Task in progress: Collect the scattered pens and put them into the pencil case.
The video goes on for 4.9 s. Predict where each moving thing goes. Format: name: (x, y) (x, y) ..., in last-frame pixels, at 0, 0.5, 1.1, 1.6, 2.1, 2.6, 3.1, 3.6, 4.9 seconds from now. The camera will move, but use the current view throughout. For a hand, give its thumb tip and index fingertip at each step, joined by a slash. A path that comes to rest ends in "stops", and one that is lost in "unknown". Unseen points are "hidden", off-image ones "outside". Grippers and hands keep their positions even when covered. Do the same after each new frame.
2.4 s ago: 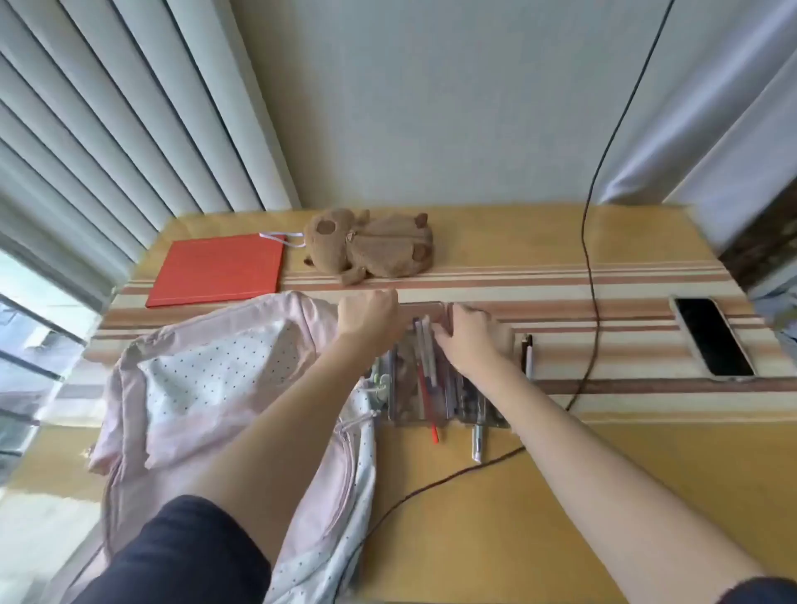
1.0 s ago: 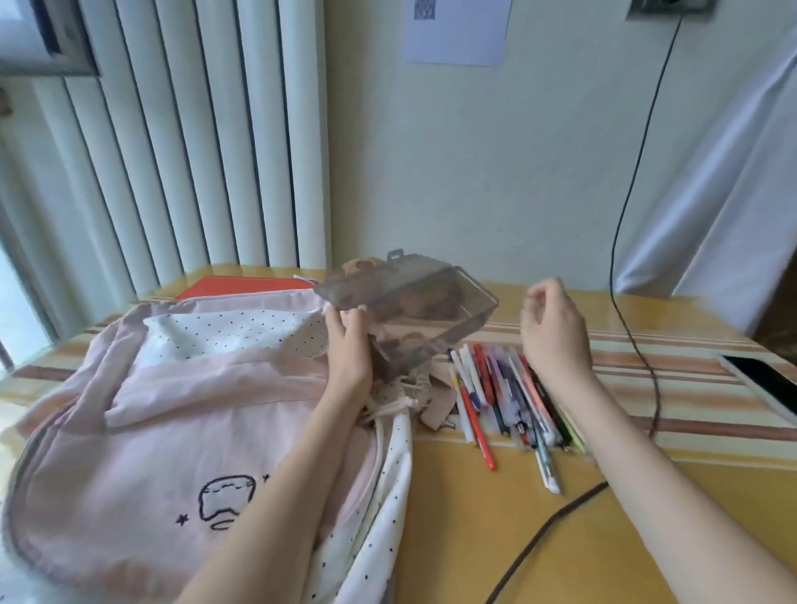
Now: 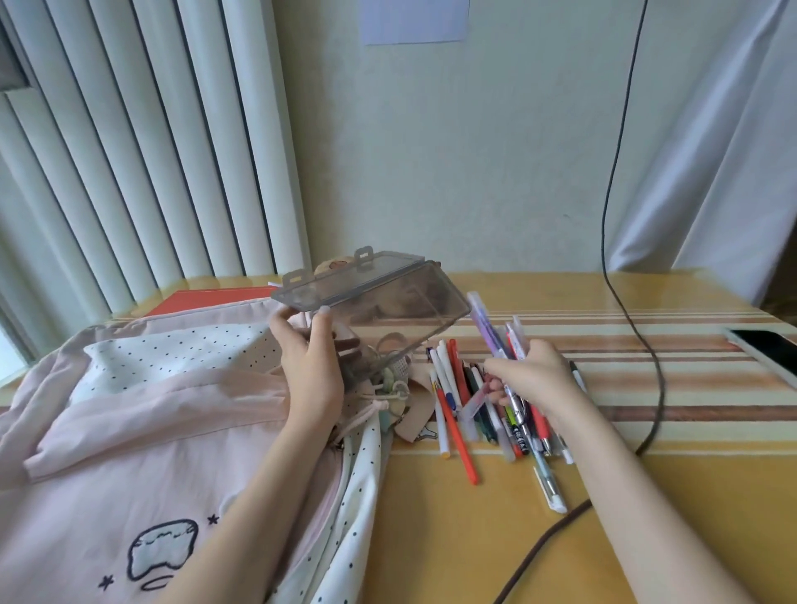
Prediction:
translucent grey pencil case: (380, 314) (392, 329) (398, 327) (421, 363) (423, 357) (402, 336) (404, 339) (402, 339) (428, 379)
bunch of blue, white and red pens: (513, 361) (540, 336) (538, 319) (399, 327) (414, 359) (393, 349) (396, 351) (394, 352) hidden
bunch of black, purple and red pens: hidden hidden hidden hidden (510, 412) (510, 412) (503, 399) (529, 384) (408, 361)
left hand: (327, 308)/(312, 303) (350, 309)/(327, 299) (353, 306)/(331, 295) (360, 310)/(359, 310) (353, 312)/(355, 315) (332, 303)/(318, 304) (334, 306)/(320, 308) (333, 308)/(320, 309) (373, 318)/(376, 326)
right hand: (492, 368)/(493, 365) (507, 321)/(513, 320) (498, 306)/(503, 336) (382, 348)/(386, 331) (409, 327)/(410, 333) (449, 371)/(517, 352) (469, 390)/(502, 384) (501, 351)/(506, 353) (418, 367)/(415, 343)

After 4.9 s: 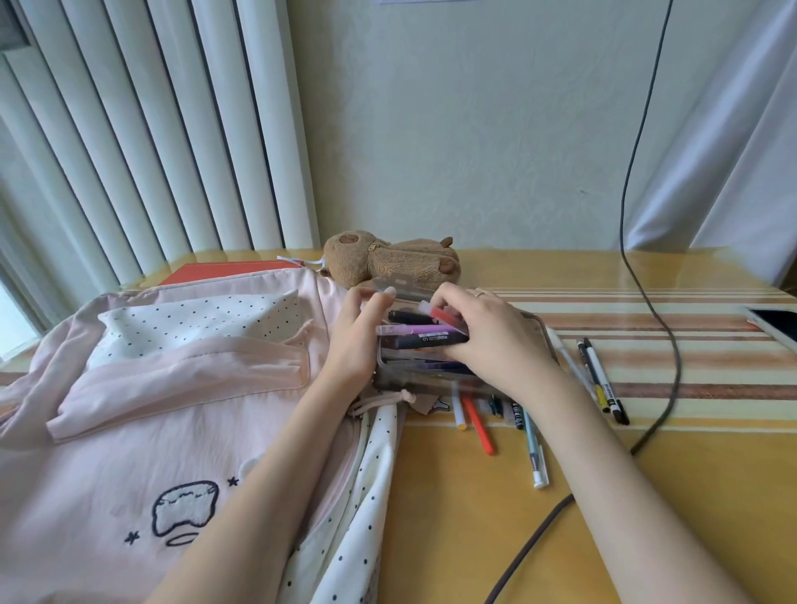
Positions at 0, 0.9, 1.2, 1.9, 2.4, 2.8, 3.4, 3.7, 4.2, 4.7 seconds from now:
translucent grey pencil case: (442, 352) (435, 323) (426, 321) (430, 322) (430, 324) (434, 324) (446, 354) (445, 353) (446, 349) (447, 340)
bunch of white, black and lime pens: (595, 377) (580, 365) (576, 361) (545, 408) (564, 331) (565, 288) (436, 351) (433, 353) (430, 346) (448, 346)
left hand: (388, 290)/(390, 298) (356, 278)/(350, 293) (347, 278)/(340, 294) (351, 278)/(343, 294) (351, 279)/(343, 295) (356, 278)/(350, 296) (390, 289)/(400, 298) (392, 290)/(399, 294) (386, 288)/(392, 294) (375, 282)/(371, 297)
right hand: (434, 340)/(431, 315) (535, 312)/(554, 286) (529, 352)/(591, 337) (516, 371)/(527, 378) (523, 290)/(537, 303) (532, 264)/(538, 290) (425, 355)/(437, 306) (432, 360)/(438, 314) (443, 349)/(439, 345) (508, 285)/(490, 286)

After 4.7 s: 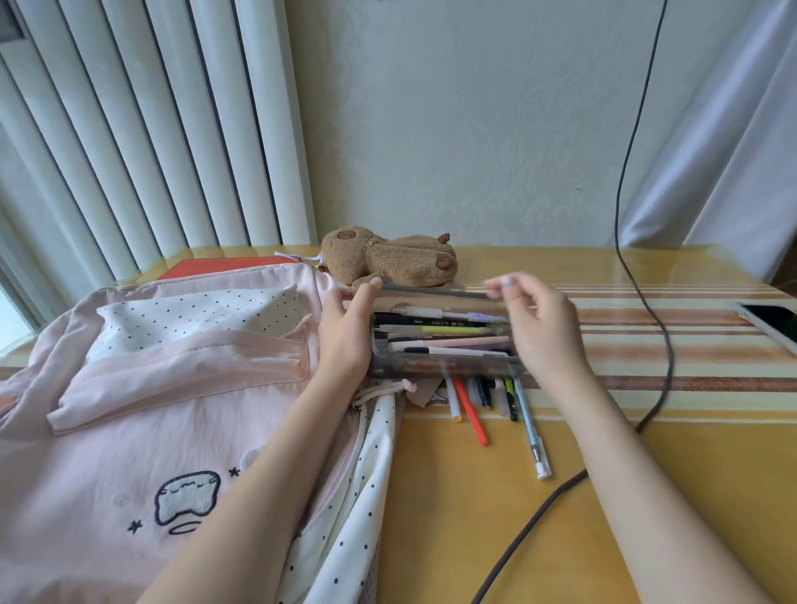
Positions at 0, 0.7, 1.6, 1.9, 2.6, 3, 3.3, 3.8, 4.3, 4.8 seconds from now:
translucent grey pencil case: (445, 334) (418, 310) (419, 311) (419, 311) (421, 313) (421, 312) (421, 313) (419, 314) (419, 313) (424, 321)
bunch of white, black and lime pens: (446, 339) (416, 314) (416, 314) (417, 314) (417, 315) (417, 316) (418, 316) (418, 316) (418, 317) hidden
bunch of red, green and light blue pens: (513, 402) (508, 380) (576, 286) (601, 249) (554, 315) (552, 314) (532, 321) (537, 300) (532, 307) (417, 279)
dark green pen: hidden hidden (580, 271) (610, 256) (510, 366) (511, 379) (494, 387) (480, 381) (473, 404) (473, 404)
left hand: (373, 276)/(369, 292) (338, 273)/(331, 293) (340, 274)/(331, 294) (340, 274)/(332, 295) (340, 274)/(332, 293) (341, 275)/(332, 294) (341, 275)/(331, 294) (342, 273)/(332, 293) (343, 273)/(333, 294) (346, 275)/(339, 296)
right hand: (505, 279)/(487, 281) (466, 366)/(499, 341) (551, 252)/(555, 263) (568, 231)/(578, 245) (524, 261)/(541, 282) (518, 268)/(560, 246) (493, 282)/(521, 271) (498, 275)/(510, 290) (513, 263)/(514, 305) (380, 301)/(397, 294)

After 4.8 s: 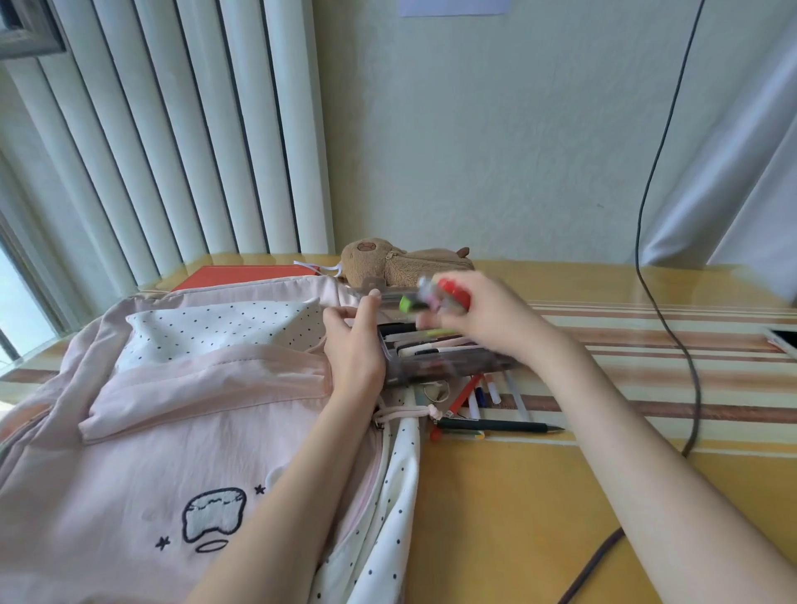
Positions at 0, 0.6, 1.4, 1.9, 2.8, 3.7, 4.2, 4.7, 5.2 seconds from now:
translucent grey pencil case: (448, 339) (447, 330) (440, 325) (442, 327) (442, 326) (441, 326) (447, 327) (455, 354) (414, 305)
bunch of red, green and light blue pens: (448, 300) (447, 331) (440, 327) (443, 328) (443, 327) (441, 326) (445, 329) hidden hidden
dark green pen: (498, 426) (498, 426) (558, 399) (566, 392) (503, 376) (584, 353) (595, 333) (433, 333) (414, 302)
bunch of white and clear pens: (506, 391) (506, 391) (506, 391) (506, 391) (511, 384) (619, 281) (591, 326) (439, 326) (427, 287)
orange-red pen: (461, 399) (461, 399) (461, 399) (461, 399) (526, 459) (533, 490) stops
left hand: (371, 290)/(363, 311) (361, 290)/(354, 314) (353, 291)/(346, 314) (354, 291)/(347, 314) (356, 290)/(346, 312) (355, 291)/(346, 313) (359, 291)/(354, 313) (387, 292)/(378, 309) (332, 285)/(337, 310)
right hand: (408, 320)/(423, 311) (517, 314)/(513, 322) (551, 309)/(524, 350) (573, 330)/(578, 352) (468, 371)/(504, 375) (552, 292)/(573, 323) (578, 271)/(576, 321) (415, 340)/(426, 311) (504, 470)/(519, 450)

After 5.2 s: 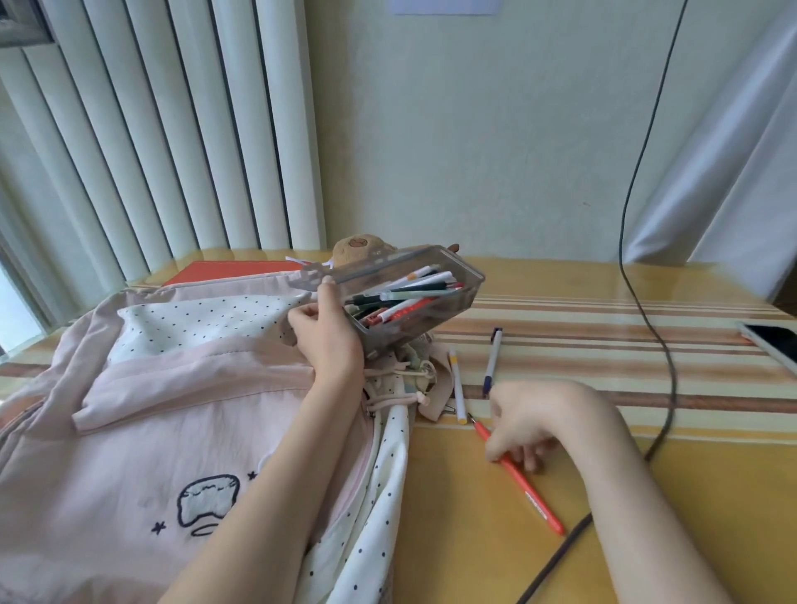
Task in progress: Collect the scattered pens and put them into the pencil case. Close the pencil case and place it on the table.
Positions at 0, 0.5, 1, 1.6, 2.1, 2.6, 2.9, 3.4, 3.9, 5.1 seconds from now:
translucent grey pencil case: (405, 299) (415, 306) (415, 311) (423, 311) (485, 395) (485, 395) (489, 383) (519, 380) (542, 385) (556, 395)
dark green pen: (405, 296) (412, 308) (418, 313) (421, 305) (493, 382) (496, 385) (490, 377) hidden hidden hidden
orange-red pen: (517, 475) (491, 357) (485, 357) (551, 310) (503, 325) (496, 374) (491, 366) (501, 383) (528, 395) hidden
pair of white pens with yellow and blue ends: (474, 374) (474, 374) (466, 383) (540, 291) (484, 322) (460, 358) (480, 355) (520, 361) (537, 384) hidden
left hand: (324, 279)/(329, 304) (334, 281)/(332, 305) (336, 282)/(331, 307) (335, 284)/(335, 307) (435, 304)/(431, 316) (431, 301)/(430, 314) (437, 303)/(438, 322) (494, 372)/(463, 329) (494, 363)/(479, 349) (504, 376)/(509, 350)
right hand: (490, 457)/(505, 438) (489, 355)/(498, 358) (471, 349)/(483, 383) (530, 296)/(520, 332) (470, 318)/(482, 331) (463, 343)/(452, 320) (512, 303)/(493, 297) (502, 350)/(491, 315) (519, 352)/(494, 332) (592, 360)/(603, 341)

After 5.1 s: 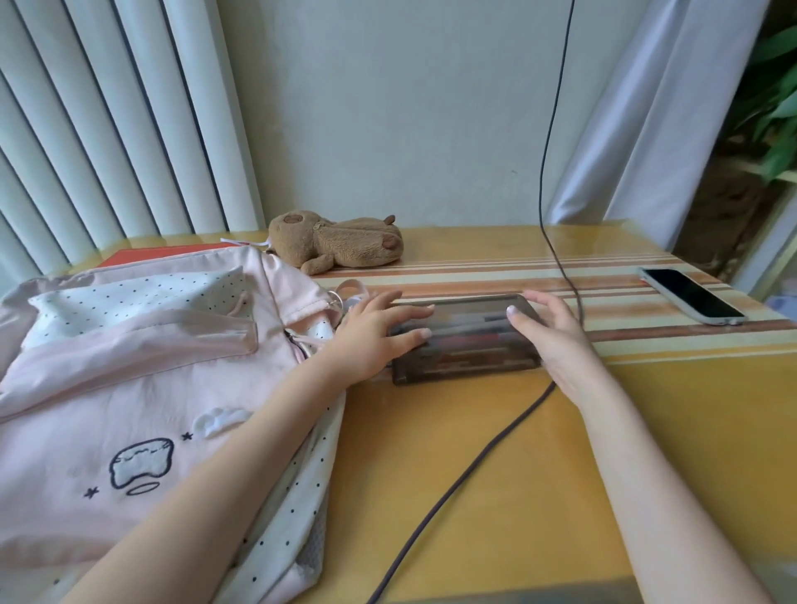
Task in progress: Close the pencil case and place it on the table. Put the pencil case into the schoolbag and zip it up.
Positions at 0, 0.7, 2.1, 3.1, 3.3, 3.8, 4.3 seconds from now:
translucent grey pencil case: (467, 336) (466, 332) (473, 316) stops
pink and polka-dot schoolbag: (156, 405) (156, 405) (169, 420) (158, 431) (197, 418) (223, 407) (222, 415)
left hand: (427, 328)/(433, 306) (440, 353)/(438, 290) (282, 450)/(300, 420) (245, 412)/(217, 461) (167, 421)/(105, 472) (23, 403)/outside outside
right hand: (505, 307)/(516, 291) (467, 312)/(465, 283) (309, 383)/(309, 382) (261, 404)/(259, 404) (328, 337)/(332, 337) (316, 320)/(277, 327) (150, 372)/(173, 400)

